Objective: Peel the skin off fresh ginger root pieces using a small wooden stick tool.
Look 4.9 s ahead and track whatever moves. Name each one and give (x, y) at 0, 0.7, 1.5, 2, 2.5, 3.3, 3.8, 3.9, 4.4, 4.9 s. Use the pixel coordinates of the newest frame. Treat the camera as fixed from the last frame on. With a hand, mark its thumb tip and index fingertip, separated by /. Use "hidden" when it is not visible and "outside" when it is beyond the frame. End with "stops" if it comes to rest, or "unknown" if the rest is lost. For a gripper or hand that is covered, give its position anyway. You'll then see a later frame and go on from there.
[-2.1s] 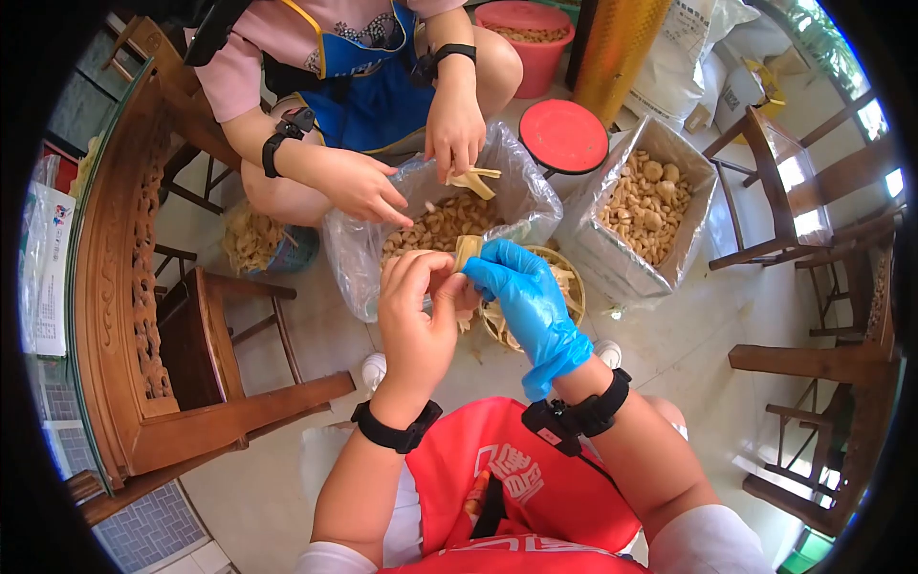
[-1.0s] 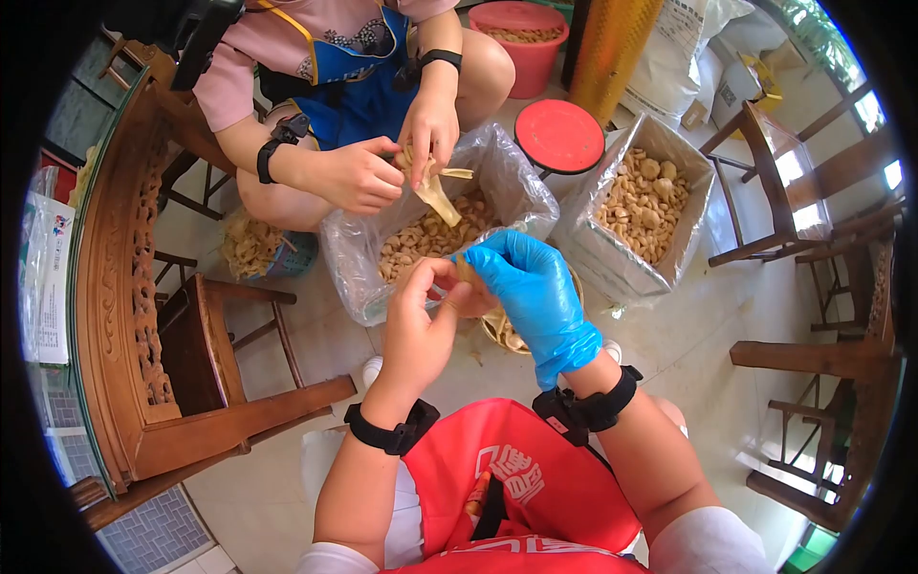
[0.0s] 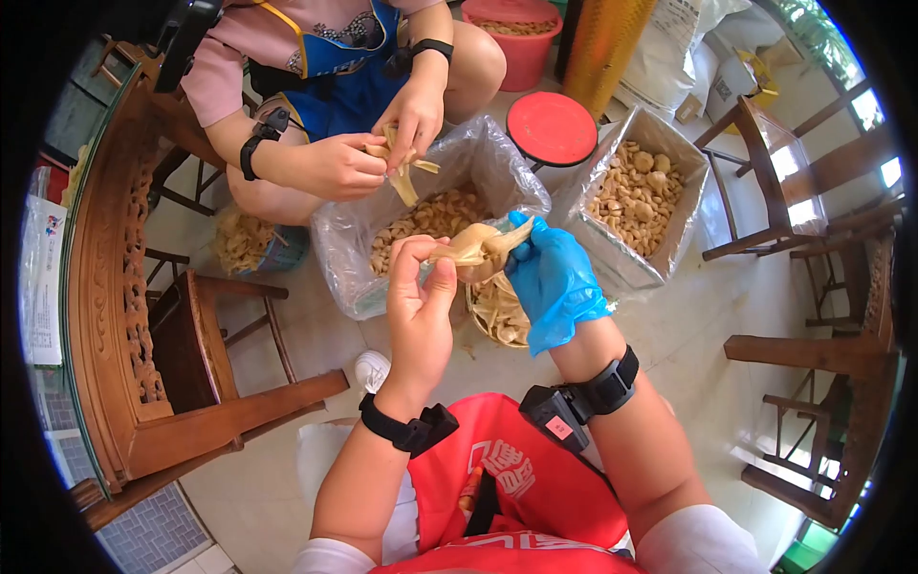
pale tan garlic bulb: (478, 251) (448, 246) (471, 269) (460, 259) (457, 280) (445, 298) (407, 294) (401, 289) (335, 273) (361, 277)
left hand: (451, 261)/(450, 255) (398, 235)/(406, 229) (490, 295)/(466, 239) (483, 278)/(457, 229) (484, 304)/(448, 248) (463, 308)/(438, 273) (424, 293)/(425, 273) (424, 291)/(427, 271) (352, 257)/(342, 251) (386, 277)/(357, 259)
right hand: (535, 218)/(511, 216) (532, 203)/(530, 189) (492, 225)/(480, 236) (522, 205)/(493, 212) (463, 224)/(430, 249) (445, 265)/(469, 273) (457, 263)/(480, 268) (466, 253)/(484, 260) (540, 196)/(565, 199) (520, 263)/(542, 256)

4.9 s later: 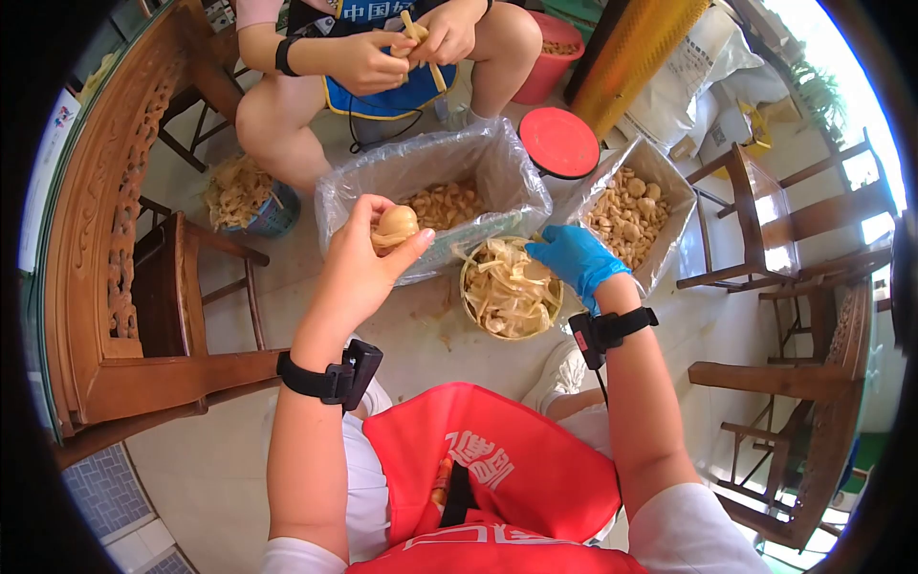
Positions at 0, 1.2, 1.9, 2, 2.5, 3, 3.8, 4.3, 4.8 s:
pale tan garlic bulb: (394, 228) (456, 249) (456, 252) (456, 252) (453, 254) (446, 232) (465, 244) (483, 244) (468, 255)
left hand: (424, 230)/(392, 211) (486, 271)/(463, 235) (492, 267)/(458, 227) (485, 266)/(457, 229) (481, 276)/(460, 246) (462, 232)/(469, 216) (453, 219)/(468, 238) (477, 235)/(489, 233) (451, 224)/(457, 231)
right hand: (531, 249)/(548, 248) (475, 218)/(470, 224) (550, 184)/(546, 199) (529, 229)/(536, 228) (475, 251)/(471, 234) (542, 180)/(537, 189) (469, 229)/(474, 228) (512, 189)/(479, 222) (490, 202)/(485, 240)

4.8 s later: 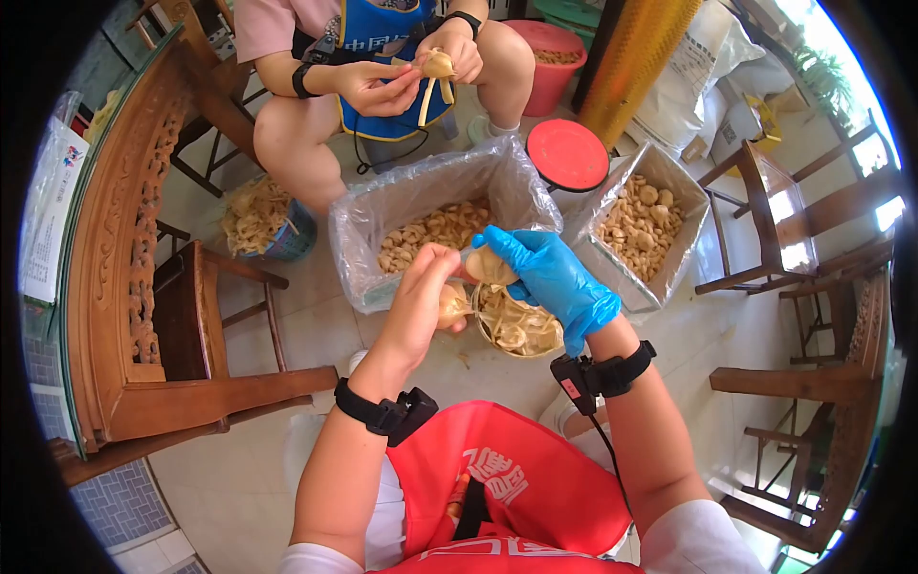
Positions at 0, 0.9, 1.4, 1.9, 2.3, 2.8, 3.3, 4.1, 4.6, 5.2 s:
pale tan garlic bulb: (470, 283) (452, 263) (434, 256) (454, 268) (460, 268) (433, 259) (436, 270) (426, 266) (434, 281) (434, 262)
left hand: (452, 254)/(459, 260) (456, 260)/(456, 253) (438, 251)/(431, 243) (467, 270)/(456, 256) (464, 277)/(458, 260) (441, 252)/(440, 242) (448, 261)/(455, 260) (434, 259)/(434, 259) (435, 261)/(447, 258) (440, 262)/(433, 249)
right hand: (490, 230)/(488, 266) (488, 239)/(485, 224) (524, 291)/(532, 263) (478, 262)/(482, 257) (479, 264)/(488, 266) (507, 208)/(493, 205) (456, 254)/(458, 244) (497, 208)/(504, 188) (444, 258)/(444, 235) (446, 246)/(443, 246)

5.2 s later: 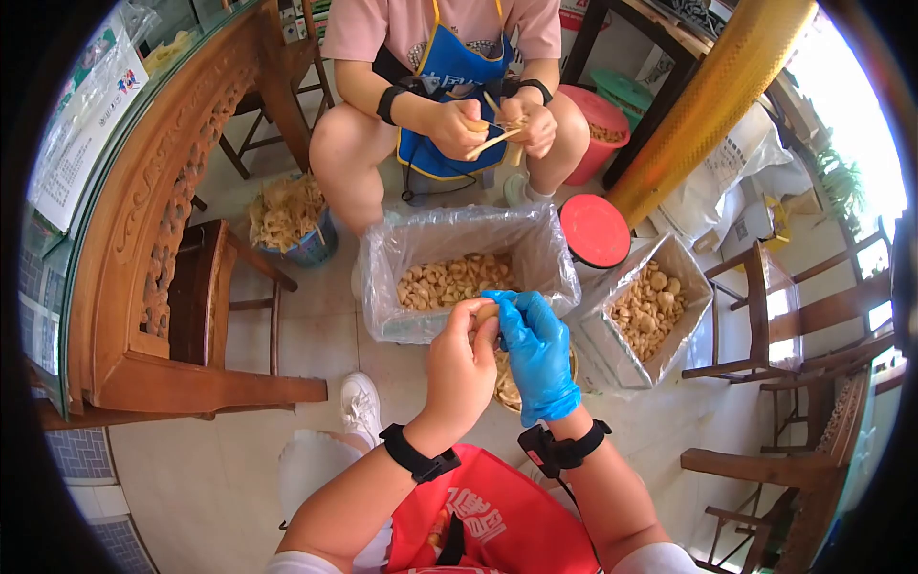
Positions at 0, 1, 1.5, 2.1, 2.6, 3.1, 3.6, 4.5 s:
pale tan garlic bulb: (486, 319) (487, 347) (480, 325) (484, 317) (494, 310) (516, 303) (506, 296) (492, 295)
left hand: (491, 319)/(487, 305) (487, 342)/(481, 333) (482, 305)/(466, 277) (497, 318)/(491, 299) (501, 306)/(495, 295) (506, 303)/(498, 291) (508, 300)/(502, 270) (491, 301)/(491, 277)
right hand: (503, 308)/(497, 305) (535, 322)/(541, 336) (515, 307)/(519, 293) (507, 326)/(507, 309) (519, 311)/(516, 292) (511, 324)/(526, 284) (504, 322)/(521, 274) (548, 317)/(566, 281)

